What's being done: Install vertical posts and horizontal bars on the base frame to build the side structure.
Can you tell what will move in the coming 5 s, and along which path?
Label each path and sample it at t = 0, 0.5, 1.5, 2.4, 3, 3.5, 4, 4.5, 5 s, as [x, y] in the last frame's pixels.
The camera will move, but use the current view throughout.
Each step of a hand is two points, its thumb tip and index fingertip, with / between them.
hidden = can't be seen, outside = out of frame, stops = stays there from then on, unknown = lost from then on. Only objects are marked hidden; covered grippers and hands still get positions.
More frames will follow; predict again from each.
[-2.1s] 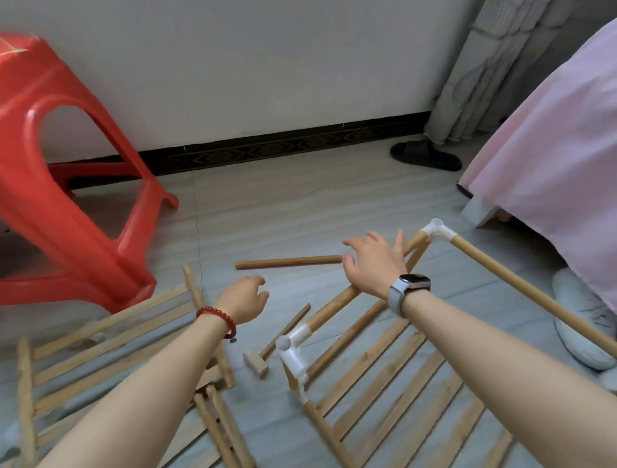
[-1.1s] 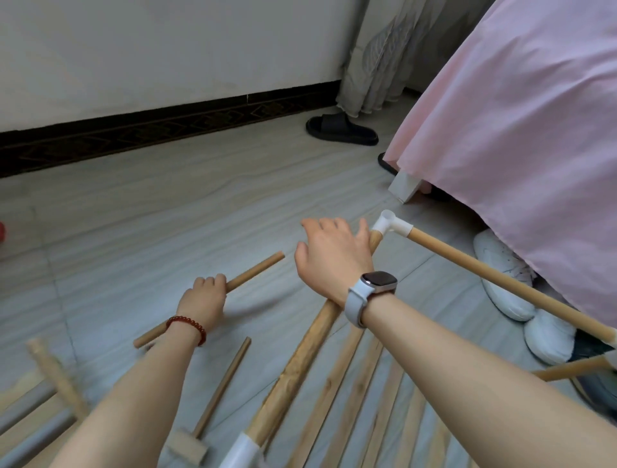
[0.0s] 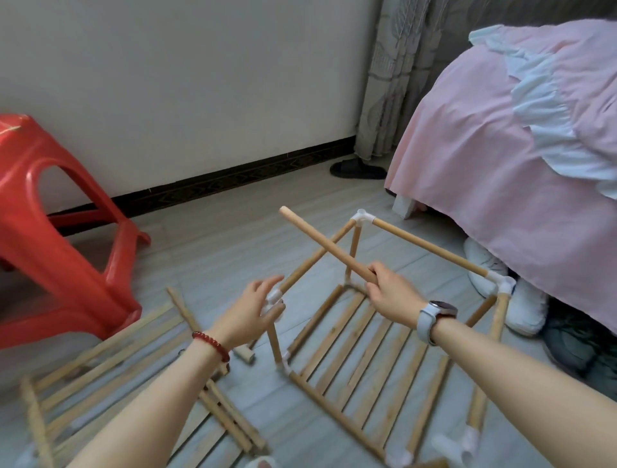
wooden rack frame with white connectors: [386, 333] [397, 358] [399, 309] [396, 307] [396, 314] stops
round wooden rod: [362, 270] [399, 307] [440, 333] [445, 341] [420, 297] [284, 393] [295, 423] [269, 423] [269, 423]
slatted wooden shelf panel: [111, 376] [111, 376] [111, 376] [111, 376] [111, 376] [111, 376] [136, 391] [141, 287] [329, 161]
left hand: [282, 305]/[285, 280] [298, 365]/[302, 344] [346, 339]/[347, 316] [348, 335]/[352, 322] [322, 315]/[317, 293] [173, 433]/[169, 412] [173, 400]/[169, 401] [118, 315]/[133, 302] [279, 173]/[321, 175]
right hand: [364, 280]/[361, 277] [400, 315]/[398, 312] [434, 334]/[430, 330] [435, 340]/[429, 336] [409, 299]/[405, 291] [284, 396]/[286, 400] [290, 414]/[292, 413] [216, 352]/[217, 343] [461, 254]/[452, 250]

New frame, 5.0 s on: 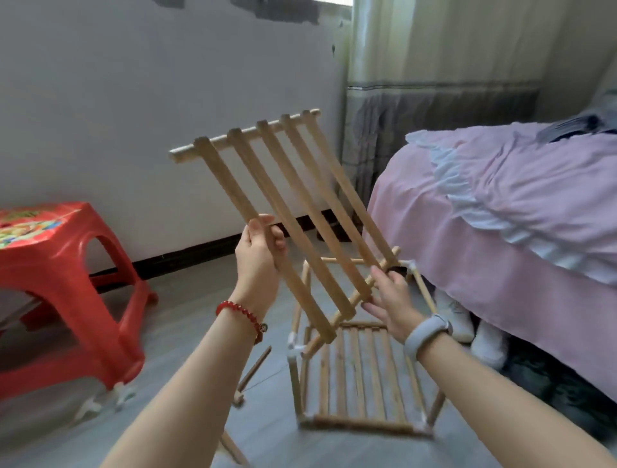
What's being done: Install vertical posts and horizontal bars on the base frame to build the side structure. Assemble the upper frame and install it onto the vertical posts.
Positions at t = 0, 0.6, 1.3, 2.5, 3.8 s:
wooden rack frame with white connectors: [366, 352] [366, 352] [366, 352] [366, 339] [370, 329]
slatted wooden shelf panel: [294, 217] [371, 304] [372, 302] [373, 294] [382, 290]
left hand: [253, 219]/[275, 220] [319, 273]/[333, 282] [329, 286]/[331, 296] [315, 320]/[303, 316] [308, 321]/[309, 328]
right hand: [370, 268]/[367, 267] [415, 302]/[417, 313] [411, 301]/[413, 312] [408, 298]/[414, 287] [372, 352]/[339, 314]

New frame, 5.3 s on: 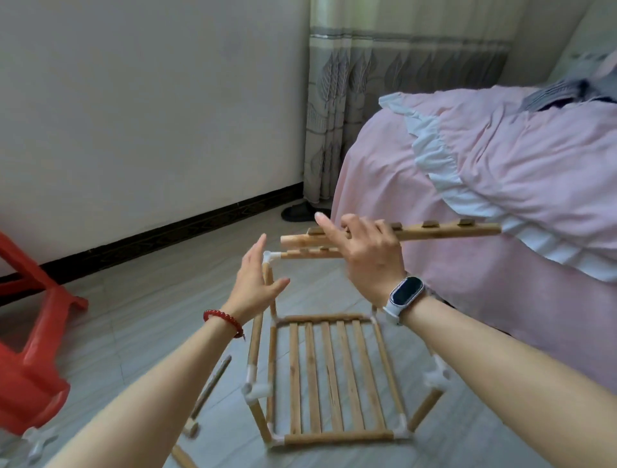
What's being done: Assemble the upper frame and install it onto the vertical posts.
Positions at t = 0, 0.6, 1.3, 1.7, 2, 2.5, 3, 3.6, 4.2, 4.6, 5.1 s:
wooden rack frame with white connectors: [337, 347] [337, 347] [344, 326] [339, 333] [339, 335] [336, 332] [337, 332] [337, 332] [337, 331] [336, 327] [341, 329]
slatted wooden shelf panel: [376, 236] [332, 254] [357, 294] [352, 303] [351, 305] [338, 298] [341, 296] [344, 295] [348, 303] [339, 292] [341, 290]
left hand: [289, 276]/[264, 232] [286, 226]/[290, 238] [268, 302]/[262, 301] [265, 334]/[267, 351] [261, 335]/[263, 353] [260, 334]/[262, 353] [261, 333]/[264, 349] [261, 331]/[265, 349] [259, 332]/[263, 352] [261, 334]/[264, 353] [242, 343]/[264, 355]
right hand: [353, 232]/[322, 210] [349, 262]/[340, 236] [315, 359]/[317, 343] [322, 378]/[321, 360] [321, 382]/[320, 367] [320, 381]/[314, 369] [320, 372]/[309, 359] [319, 369]/[311, 357] [314, 374]/[310, 364] [315, 367]/[307, 354] [355, 363]/[344, 330]

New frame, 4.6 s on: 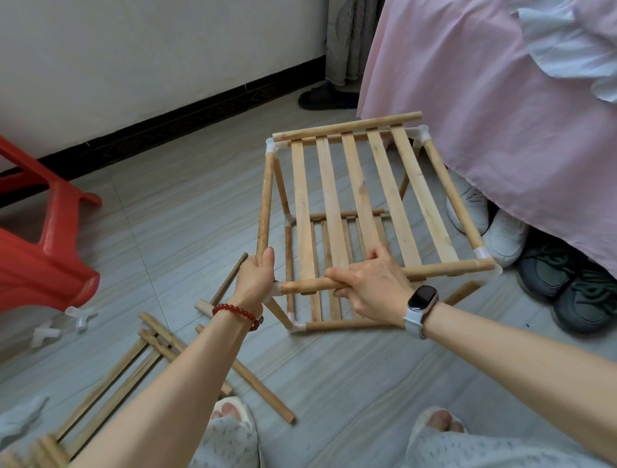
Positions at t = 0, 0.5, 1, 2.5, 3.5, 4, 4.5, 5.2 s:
wooden rack frame with white connectors: [357, 239] [362, 241] [365, 238] [357, 237] [369, 233] [370, 230] [373, 235] [359, 232]
slatted wooden shelf panel: [362, 200] [364, 198] [364, 199] [366, 195] [373, 203] stops
left hand: [269, 246]/[273, 265] [249, 254]/[274, 267] [275, 243]/[282, 259] [447, 261]/[452, 228] [463, 273]/[456, 263] [460, 274]/[452, 264] [283, 239]/[269, 230] [273, 231]/[260, 248]
right hand: [330, 281]/[321, 268] [376, 279]/[366, 243] [495, 234]/[481, 228] [476, 240]/[461, 251] [487, 235]/[469, 249] [491, 235]/[469, 244] [476, 235]/[472, 249] [458, 225]/[465, 241]

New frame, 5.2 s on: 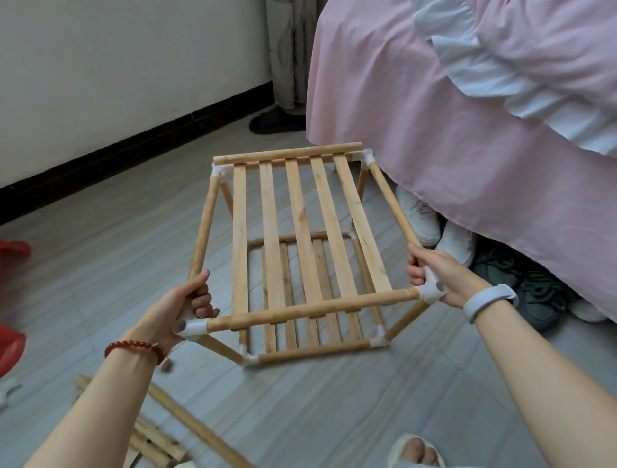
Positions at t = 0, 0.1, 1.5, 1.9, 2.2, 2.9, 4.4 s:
wooden rack frame with white connectors: [304, 262] [307, 261] [315, 284] [306, 274] [272, 249] [277, 250] [281, 240]
slatted wooden shelf panel: [302, 230] [302, 230] [302, 230] [307, 255] [255, 213] [276, 203] [290, 195]
left hand: [212, 272]/[198, 291] [215, 272]/[199, 293] [166, 182]/[172, 187] [193, 254]/[202, 275] [238, 360]/[259, 342] [219, 270]/[234, 289] [239, 294]/[244, 281]
right hand: [405, 244]/[412, 260] [405, 243]/[415, 260] [281, 203]/[274, 184] [227, 198]/[262, 172] [210, 272]/[190, 217] [292, 282]/[277, 269] [278, 290]/[281, 297]

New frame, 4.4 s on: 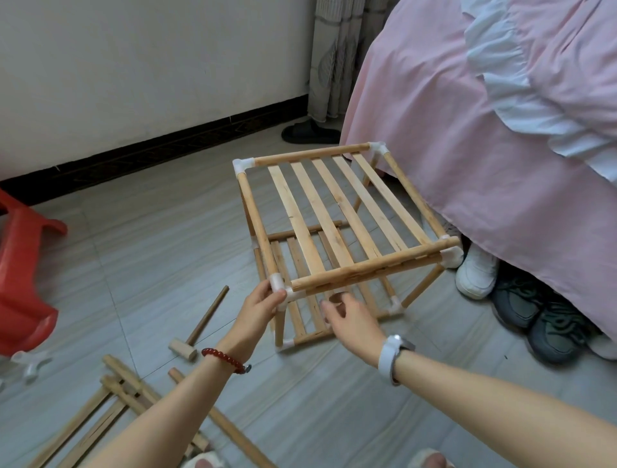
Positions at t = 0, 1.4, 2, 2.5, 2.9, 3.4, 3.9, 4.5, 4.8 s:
wooden rack frame with white connectors: [333, 246] [319, 241] [301, 250] [312, 250] [315, 265] [317, 262] [306, 257] [306, 272] [299, 260]
slatted wooden shelf panel: [345, 207] [345, 207] [345, 207] [309, 200] [313, 192] [294, 86] [286, 80] stops
round wooden rod: [371, 274] [380, 261] [337, 281] [337, 281] [337, 281] [337, 281] [337, 281] [326, 301] [311, 302]
left hand: [287, 293]/[290, 281] [311, 272]/[313, 293] [226, 258]/[224, 263] [362, 250]/[359, 246] [365, 226]/[357, 221] [326, 40]/outside [392, 200]/[395, 162] [401, 283]/[382, 295] [382, 298]/[367, 293]
right hand: [325, 293]/[324, 300] [377, 259]/[379, 261] [380, 255]/[364, 255] [416, 247]/[417, 243] [409, 257]/[402, 243] [408, 272]/[407, 259] [403, 247]/[400, 243] [394, 246]/[401, 269] [391, 249]/[390, 263]

